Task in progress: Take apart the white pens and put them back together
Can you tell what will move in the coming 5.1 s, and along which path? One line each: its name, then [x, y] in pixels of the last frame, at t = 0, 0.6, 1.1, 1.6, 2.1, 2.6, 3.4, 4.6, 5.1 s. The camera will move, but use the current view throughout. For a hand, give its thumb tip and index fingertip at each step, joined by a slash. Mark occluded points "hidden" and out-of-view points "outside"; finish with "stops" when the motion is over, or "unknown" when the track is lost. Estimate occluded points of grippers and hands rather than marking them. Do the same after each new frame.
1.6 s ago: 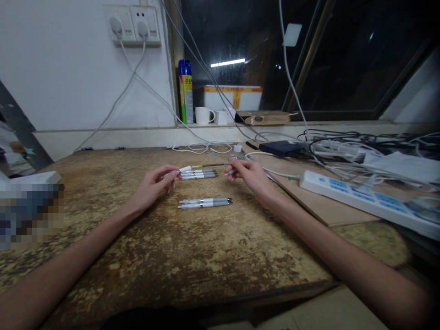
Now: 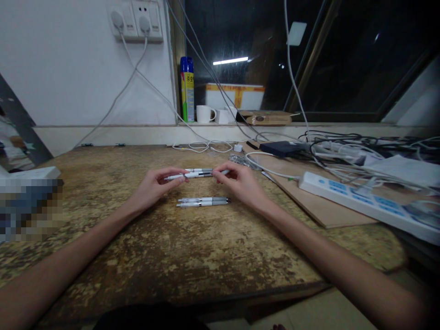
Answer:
white pen: [181, 176] [181, 175] [180, 172] [180, 173] [181, 174] [183, 175] [192, 177] [194, 179] [195, 181]
left hand: [186, 179]/[190, 174] [185, 178]/[189, 173] [183, 175]/[187, 171] [183, 176]/[187, 171] [185, 177]/[188, 173] [184, 178]/[189, 174] [188, 181]/[193, 178] [191, 182]/[196, 180] [192, 184]/[196, 181]
right hand: [215, 173]/[213, 176] [214, 173]/[212, 175] [225, 164]/[221, 161] [222, 165]/[220, 162] [216, 171]/[215, 168] [214, 174]/[212, 170] [209, 179]/[204, 173] [211, 175]/[205, 174] [212, 173]/[206, 175]

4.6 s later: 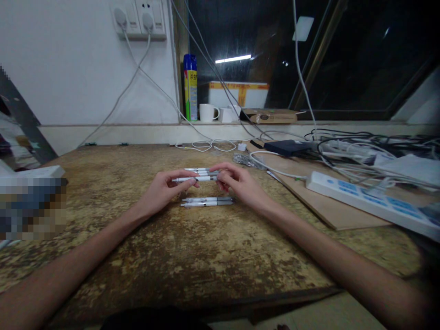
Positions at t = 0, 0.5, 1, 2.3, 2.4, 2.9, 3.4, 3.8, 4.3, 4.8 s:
white pen: [199, 179] [200, 180] [200, 179] [200, 181] [200, 181] [193, 175] [197, 164] [236, 156] stops
left hand: [196, 182]/[201, 179] [196, 184]/[201, 180] [196, 183]/[201, 180] [197, 184]/[201, 182] [197, 185]/[201, 182] [191, 168]/[198, 171] [195, 172]/[198, 183] [182, 168]/[189, 178] [182, 169]/[189, 178] [184, 171]/[190, 180]
right hand: [216, 174]/[210, 174] [217, 172]/[211, 174] [217, 175]/[212, 175] [215, 179]/[209, 180] [215, 179]/[210, 181] [205, 181]/[197, 179] [205, 140]/[194, 153] [258, 125]/[237, 134] [260, 121]/[233, 128] [257, 122]/[235, 129]

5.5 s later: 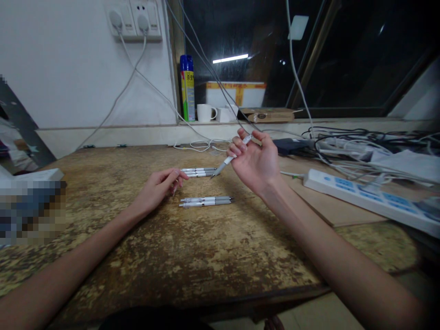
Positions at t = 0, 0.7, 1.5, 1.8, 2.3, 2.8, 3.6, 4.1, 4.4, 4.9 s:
white pen: [233, 154] [233, 156] [201, 175] [203, 179] [203, 192] [203, 196] stops
left hand: [182, 171]/[189, 180] [183, 172]/[189, 181] [194, 180]/[195, 167] [188, 177]/[188, 176] [190, 193]/[190, 193] [187, 196]/[193, 197] [183, 188]/[187, 190] [179, 182]/[180, 178] [179, 183]/[181, 178] [185, 179]/[185, 174]
right hand: [254, 124]/[242, 134] [252, 127]/[245, 134] [197, 171]/[198, 171] [205, 171]/[206, 178] [219, 193]/[217, 196] [219, 196]/[217, 197] [223, 186]/[218, 189] [227, 181]/[219, 173] [224, 181]/[217, 173] [223, 171]/[221, 167]

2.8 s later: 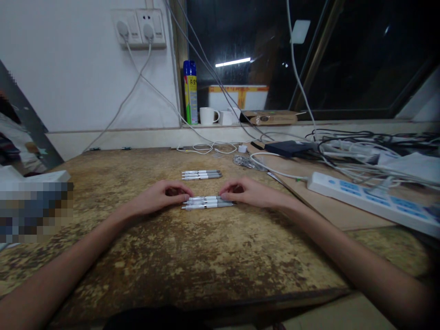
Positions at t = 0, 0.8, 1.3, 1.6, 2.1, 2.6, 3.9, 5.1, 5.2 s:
left hand: [190, 198]/[196, 198] [186, 189]/[190, 192] [182, 183]/[183, 180] [182, 184]/[184, 179] [188, 181]/[188, 176] [202, 178]/[205, 175] [200, 175]/[200, 184] [196, 183]/[202, 181] [196, 184]/[201, 181]
right hand: [222, 198]/[220, 199] [226, 188]/[221, 191] [230, 183]/[222, 175] [227, 183]/[220, 175] [226, 173]/[223, 169] [219, 179]/[215, 173] [223, 174]/[216, 174] [207, 182]/[204, 181] [208, 183]/[204, 178]

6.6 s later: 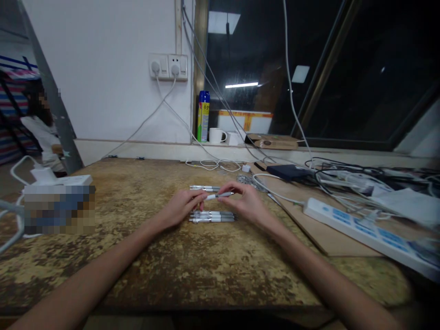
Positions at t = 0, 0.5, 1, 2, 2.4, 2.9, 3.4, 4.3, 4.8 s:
white pen: [211, 196] [202, 194] [197, 191] [198, 192] [199, 194] [191, 187] stops
thin pen ink refill: hidden [212, 193] [212, 189] [213, 191] [213, 192] [212, 186] [215, 184] [217, 181] [219, 178]
left hand: [206, 197]/[204, 212] [204, 196]/[207, 198] [199, 196]/[209, 191] [199, 196]/[212, 193] [202, 197]/[214, 193] [193, 189]/[199, 181] [194, 190]/[200, 186] [194, 193]/[200, 190] [193, 192]/[198, 187]
right hand: [218, 199]/[218, 196] [222, 194]/[219, 192] [225, 190]/[222, 190] [219, 191]/[219, 201] [219, 191]/[219, 202] [227, 187]/[225, 189] [229, 186]/[228, 186] [231, 183]/[229, 183] [233, 181]/[229, 188]

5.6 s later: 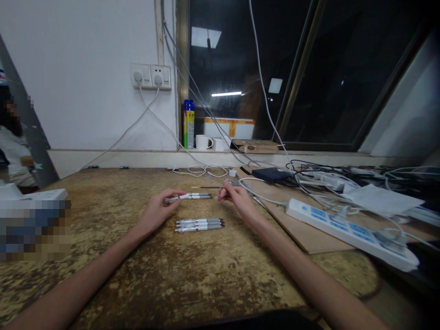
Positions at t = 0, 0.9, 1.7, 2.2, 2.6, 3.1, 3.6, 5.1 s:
white pen: [177, 198] [178, 196] [179, 195] [180, 198] [182, 202] [182, 200] [180, 198] [193, 203]
thin pen ink refill: [208, 187] [207, 190] [205, 191] [201, 195] [201, 199] [200, 196] [199, 195] hidden
left hand: [181, 199]/[186, 195] [182, 198]/[188, 194] [182, 195]/[187, 194] [185, 198]/[189, 196] [187, 204]/[192, 200] [186, 201]/[190, 197] [185, 199]/[189, 197] [193, 204]/[198, 202]
right hand: [225, 180]/[221, 198] [223, 182]/[219, 200] [223, 183]/[219, 201] [214, 192]/[214, 202] [208, 199]/[207, 204] [214, 193]/[210, 196] [215, 193]/[212, 190] [205, 202]/[201, 197]

